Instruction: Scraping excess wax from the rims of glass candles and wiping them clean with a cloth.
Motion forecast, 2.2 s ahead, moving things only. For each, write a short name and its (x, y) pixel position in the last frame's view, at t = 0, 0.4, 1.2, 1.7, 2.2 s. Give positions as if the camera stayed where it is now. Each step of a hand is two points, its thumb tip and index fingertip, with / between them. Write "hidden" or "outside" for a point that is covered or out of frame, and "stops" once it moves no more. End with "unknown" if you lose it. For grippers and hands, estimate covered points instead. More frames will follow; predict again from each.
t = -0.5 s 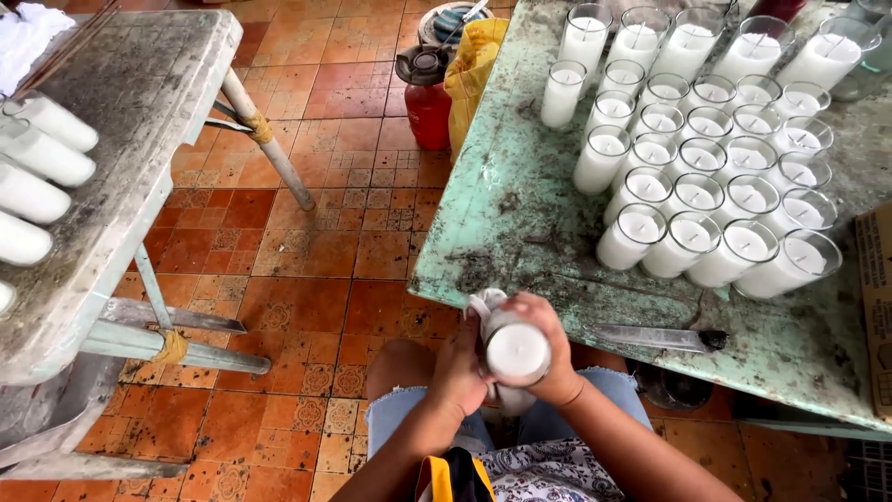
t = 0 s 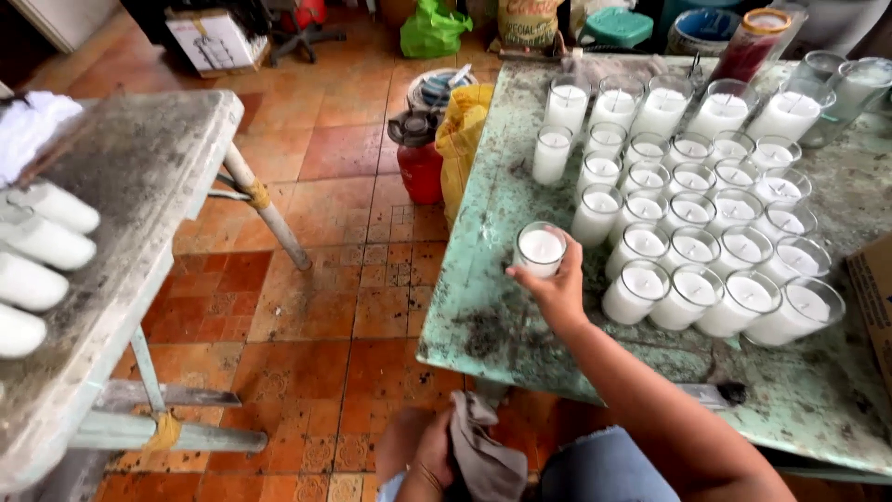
white candle in clear glass: (539, 251) (538, 204) (548, 189) stops
light grey wiping cloth: (481, 449) (474, 429) (474, 426) (479, 442) (503, 347)
left hand: (455, 398)/(481, 410) (455, 400)/(489, 409) (489, 418)/(484, 406) (469, 401)/(490, 420) (503, 299)/(482, 268)
right hand: (512, 269)/(550, 232) (514, 211)/(556, 185) (535, 206)/(572, 195) (563, 388)/(566, 371) (704, 403)/(702, 369)

